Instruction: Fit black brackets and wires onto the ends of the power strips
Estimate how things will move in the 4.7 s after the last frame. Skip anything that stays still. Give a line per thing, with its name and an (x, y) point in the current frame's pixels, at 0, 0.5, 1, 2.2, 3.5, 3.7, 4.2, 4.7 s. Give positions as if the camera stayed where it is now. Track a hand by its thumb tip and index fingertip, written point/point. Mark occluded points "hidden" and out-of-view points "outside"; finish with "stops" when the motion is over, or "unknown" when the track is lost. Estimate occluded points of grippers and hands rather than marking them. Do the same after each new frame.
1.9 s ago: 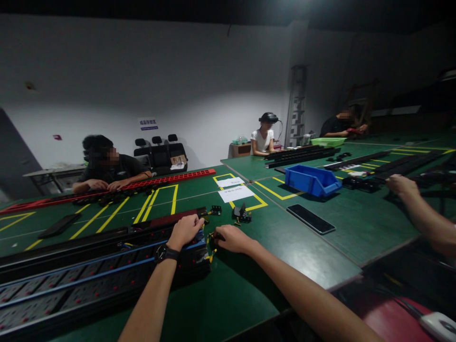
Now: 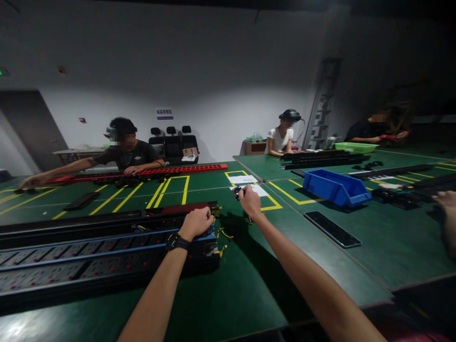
black end bracket with wire: (238, 192) (283, 198) hidden hidden (252, 203) (250, 206) (250, 205) (262, 198)
right hand: (241, 192)/(242, 192) (278, 190)/(285, 197) unknown

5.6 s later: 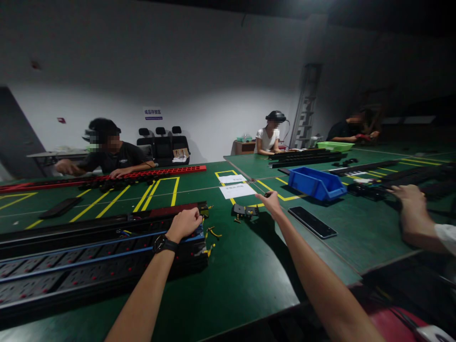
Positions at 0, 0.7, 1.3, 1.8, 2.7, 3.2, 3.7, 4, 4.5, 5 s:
black end bracket with wire: (268, 195) (257, 209) hidden hidden hidden hidden hidden hidden hidden (260, 210)
black bracket with yellow wire: (251, 213) (251, 213) (245, 209) (244, 209) hidden hidden (238, 210) (239, 210) (240, 211) (244, 216)
right hand: (257, 195)/(265, 193) (259, 207)/(260, 210) (246, 203)/(247, 210) (246, 209)/(250, 212) (235, 205)/(244, 211) (236, 206)/(244, 209) (242, 200)/(243, 205) (242, 201)/(243, 207) (244, 202)/(245, 207) (262, 200)/(262, 206)

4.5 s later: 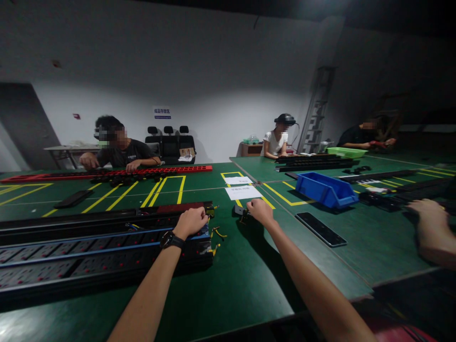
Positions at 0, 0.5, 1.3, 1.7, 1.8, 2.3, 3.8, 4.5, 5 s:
black end bracket with wire: hidden (266, 212) (258, 215) (260, 213) (261, 213) (262, 214) (241, 242) (253, 240) (249, 241)
black bracket with flat plate: (238, 211) (238, 211) (238, 211) (238, 211) (238, 211) (238, 211) (238, 211) (238, 211) (264, 209)
black bracket with yellow wire: (246, 213) (250, 217) (250, 217) (250, 217) (250, 217) (250, 217) (258, 221) (253, 219) (250, 217)
left hand: (206, 216)/(203, 219) (206, 216)/(203, 219) (206, 217)/(203, 219) (206, 216)/(203, 219) (206, 216)/(203, 219) (207, 216)/(204, 219) (246, 252)/(245, 239) (261, 250)/(256, 240) (256, 253)/(251, 238)
right hand: (251, 203)/(251, 209) (268, 203)/(269, 209) (259, 211)/(261, 213) (259, 207)/(261, 212) (262, 202)/(262, 209) (264, 206)/(268, 202) (257, 220)/(249, 216) (256, 236)/(251, 226) (263, 208)/(267, 200)

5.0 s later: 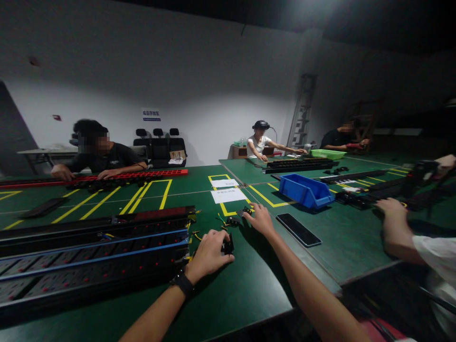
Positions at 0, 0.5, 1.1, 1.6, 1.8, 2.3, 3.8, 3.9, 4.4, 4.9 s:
black bracket with flat plate: (247, 212) (246, 216) (231, 226) (226, 237) (226, 238) (227, 241) (224, 240) (224, 242) (228, 248) (227, 249)
left hand: (233, 259)/(229, 243) (228, 254)/(228, 241) (225, 258)/(225, 238) (225, 258)/(222, 225) (227, 259)/(225, 230) (226, 257)/(225, 239) (225, 258)/(223, 243) (225, 259)/(223, 243) (227, 265)/(223, 242) (226, 263)/(228, 244)
right hand: (245, 211)/(249, 204) (252, 213)/(249, 215) (235, 223)/(230, 210) (226, 240)/(219, 236) (222, 239)/(217, 233) (222, 243)/(215, 237) (226, 238)/(226, 236) (224, 240)/(224, 237) (223, 240)/(232, 244) (218, 231)/(219, 245)

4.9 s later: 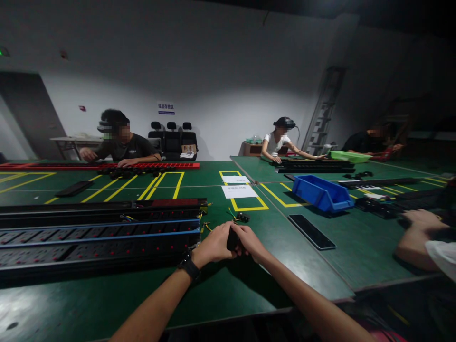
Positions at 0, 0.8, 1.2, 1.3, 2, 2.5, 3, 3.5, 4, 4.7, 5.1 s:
black end bracket with wire: (232, 239) (228, 237) (224, 238) (224, 237) (222, 238) (226, 238) (227, 239) (227, 238) (226, 240) (228, 241) (228, 237)
left hand: (236, 254)/(238, 236) (232, 254)/(230, 232) (225, 256)/(227, 234) (225, 255)/(226, 234) (221, 255)/(224, 235) (225, 253)/(229, 234) (223, 249)/(230, 234) (225, 251)/(232, 233) (220, 250)/(231, 228) (219, 234)/(233, 224) (227, 248)/(239, 227)
right hand: (229, 223)/(230, 236) (230, 255)/(227, 229) (229, 252)/(229, 238) (229, 251)/(230, 240) (230, 253)/(234, 248) (232, 252)/(236, 240) (234, 252)/(230, 229) (234, 252)/(230, 229) (235, 253)/(230, 228) (252, 234)/(240, 223) (245, 243)/(234, 220)

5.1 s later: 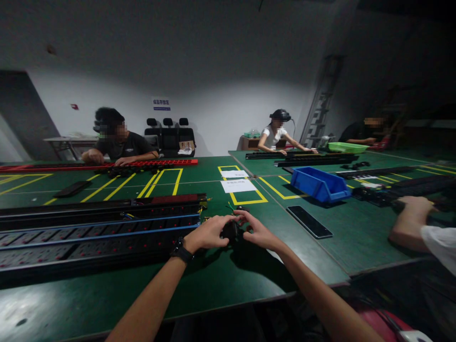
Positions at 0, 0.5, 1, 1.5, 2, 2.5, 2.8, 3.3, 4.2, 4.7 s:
black end bracket with wire: (228, 231) (227, 228) (220, 217) (219, 218) (223, 224) (223, 222) (223, 231) (223, 231) (203, 202) (197, 215)
black bracket with flat plate: (238, 232) (239, 231) (233, 234) (233, 234) (236, 233) (236, 234) (237, 233) (236, 235) (230, 235) (247, 222)
left hand: (227, 241)/(239, 220) (227, 237)/(238, 220) (226, 217)/(223, 218) (228, 227)/(227, 208) (231, 232)/(220, 221) (224, 233)/(227, 213) (216, 233)/(231, 223) (214, 234)/(232, 225) (206, 208)/(210, 198) (202, 208)/(204, 207)
right hand: (245, 236)/(233, 214) (232, 246)/(229, 219) (231, 246)/(229, 224) (231, 247)/(229, 224) (231, 246)/(229, 223) (231, 246)/(229, 223) (231, 246)/(229, 225) (230, 248)/(229, 230) (234, 245)/(227, 226) (250, 230)/(249, 221)

